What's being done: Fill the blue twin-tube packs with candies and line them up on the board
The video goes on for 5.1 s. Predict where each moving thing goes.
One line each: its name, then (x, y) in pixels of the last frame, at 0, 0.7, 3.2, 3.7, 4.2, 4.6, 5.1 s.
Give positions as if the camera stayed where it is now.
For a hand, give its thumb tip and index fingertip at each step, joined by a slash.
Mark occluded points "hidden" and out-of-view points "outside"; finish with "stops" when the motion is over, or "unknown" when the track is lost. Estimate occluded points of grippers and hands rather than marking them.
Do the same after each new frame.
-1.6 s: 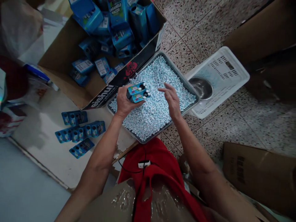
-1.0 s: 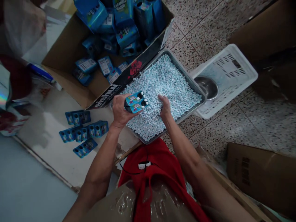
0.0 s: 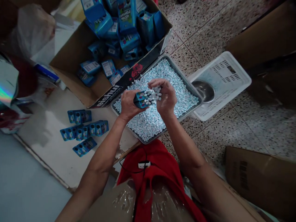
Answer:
pair of blue candy packs: (142, 100) (138, 103) (108, 140) (110, 137) stops
blue candy pack: hidden hidden (102, 74) (107, 75) (137, 74) (164, 109) (159, 107)
blue candy pack: hidden hidden (108, 88) (108, 88) (116, 81) (97, 76) (131, 106)
left hand: (149, 108)/(141, 93) (144, 113)/(133, 96) (114, 141)/(104, 140) (110, 151)/(93, 151) (116, 79)/(113, 77) (98, 79)/(87, 74) (126, 104)/(128, 103)
right hand: (167, 83)/(151, 89) (162, 86)/(162, 85) (103, 72)/(106, 72) (104, 76)/(101, 66) (135, 80)/(141, 63) (166, 103)/(169, 99) (155, 111)/(161, 103)

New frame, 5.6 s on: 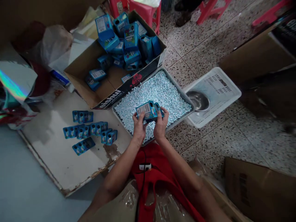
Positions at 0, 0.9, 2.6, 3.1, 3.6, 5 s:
blue candy pack: (156, 112) (148, 123) (133, 103) (145, 106) (141, 106) (136, 105)
blue candy pack: (146, 111) (148, 118) (135, 98) (148, 99) (138, 99) (134, 99)
left hand: (144, 112)/(140, 111) (146, 129)/(144, 113) (134, 108)/(136, 93) (147, 111)/(147, 96) (142, 110)/(135, 98) (140, 109)/(132, 99)
right hand: (159, 112)/(159, 108) (145, 111)/(148, 112) (137, 93)/(137, 94) (151, 90)/(148, 93) (149, 92)/(144, 91) (142, 98)/(136, 95)

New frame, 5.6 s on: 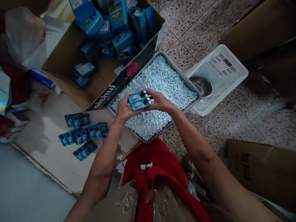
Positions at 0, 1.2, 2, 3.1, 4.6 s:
blue candy pack: (142, 104) (135, 104) (136, 102) (132, 107) (148, 104)
blue candy pack: (138, 97) (133, 97) (134, 95) (130, 100) (145, 96)
left hand: (144, 111)/(135, 96) (136, 105)/(134, 93) (140, 104)/(138, 90) (131, 110)/(129, 97) (150, 110)/(143, 92)
right hand: (144, 111)/(139, 93) (159, 85)/(147, 85) (163, 78)/(140, 79) (152, 90)/(140, 91) (160, 103)/(157, 94)

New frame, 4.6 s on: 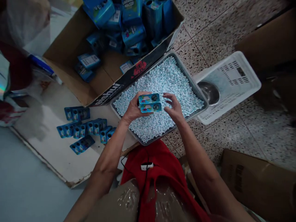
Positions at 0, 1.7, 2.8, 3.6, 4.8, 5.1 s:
blue candy pack: (151, 107) (118, 137) (92, 147) stops
blue candy pack: (149, 99) (110, 129) (86, 149) stops
pair of blue candy packs: (89, 61) (89, 61) (89, 62) (104, 70) (115, 121) (117, 117)
left hand: (153, 116)/(147, 96) (123, 142)/(107, 128) (75, 90)/(68, 81) (92, 78)/(89, 63) (122, 125)/(110, 117) (123, 123)/(110, 113)

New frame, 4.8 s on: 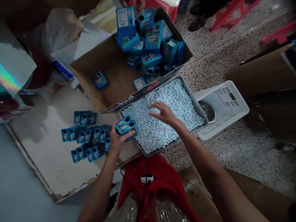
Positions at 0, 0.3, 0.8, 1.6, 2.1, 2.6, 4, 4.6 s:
pair of blue candy packs: (126, 128) (130, 123) (143, 118) (164, 120) (170, 118) (170, 115) (165, 111) (167, 108)
left hand: (135, 132)/(124, 124) (136, 130)/(124, 120) (143, 125)/(134, 114) (158, 126)/(154, 114) (165, 123)/(158, 108) (163, 122)/(153, 105) (163, 119)/(156, 103) (164, 117)/(156, 101)
right hand: (147, 118)/(146, 112) (145, 102)/(144, 100) (152, 107)/(151, 105) (175, 104)/(161, 103) (195, 106)/(177, 111) (188, 113)/(176, 114) (191, 106)/(171, 103) (192, 112)/(173, 107)

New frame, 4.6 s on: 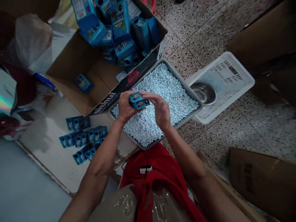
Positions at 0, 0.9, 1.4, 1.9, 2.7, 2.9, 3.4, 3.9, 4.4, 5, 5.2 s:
pair of blue candy packs: (139, 101) (130, 107) (135, 107) (145, 106) (139, 111) (133, 110) (136, 110) (139, 109) (142, 114) (137, 112) (127, 116)
left hand: (148, 109)/(138, 95) (137, 116)/(126, 102) (140, 113)/(133, 100) (151, 115)/(144, 99) (143, 120)/(133, 104) (140, 119)/(130, 103) (145, 119)/(134, 103) (146, 118)/(136, 103) (148, 126)/(139, 105) (140, 120)/(135, 104) (132, 123)/(123, 109)
right hand: (163, 100)/(145, 99) (147, 97)/(148, 97) (159, 94)/(148, 101) (168, 89)/(153, 94) (154, 106)/(156, 103) (149, 96)/(150, 98) (153, 96)/(146, 103) (161, 103)/(156, 98) (144, 122)/(143, 108) (144, 115)/(145, 103) (152, 116)/(153, 110)

